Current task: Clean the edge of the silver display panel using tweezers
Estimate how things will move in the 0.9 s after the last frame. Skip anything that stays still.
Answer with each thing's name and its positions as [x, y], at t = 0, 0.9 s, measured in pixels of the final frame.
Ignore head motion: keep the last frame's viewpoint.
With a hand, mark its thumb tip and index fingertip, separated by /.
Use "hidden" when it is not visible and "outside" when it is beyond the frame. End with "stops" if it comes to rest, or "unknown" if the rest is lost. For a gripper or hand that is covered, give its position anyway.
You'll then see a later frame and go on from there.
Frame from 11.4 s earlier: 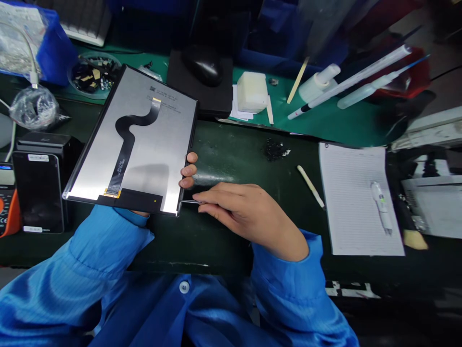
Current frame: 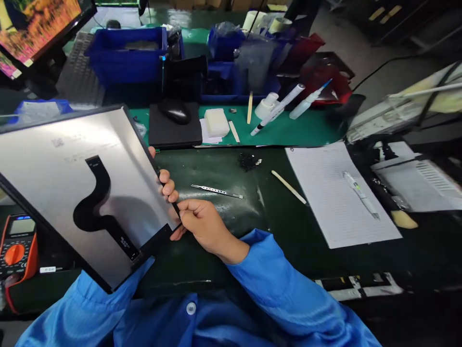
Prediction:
silver display panel with black flex cable: [92, 191] [83, 199]
left hand: [123, 176]/[156, 164] [140, 179]/[154, 160]

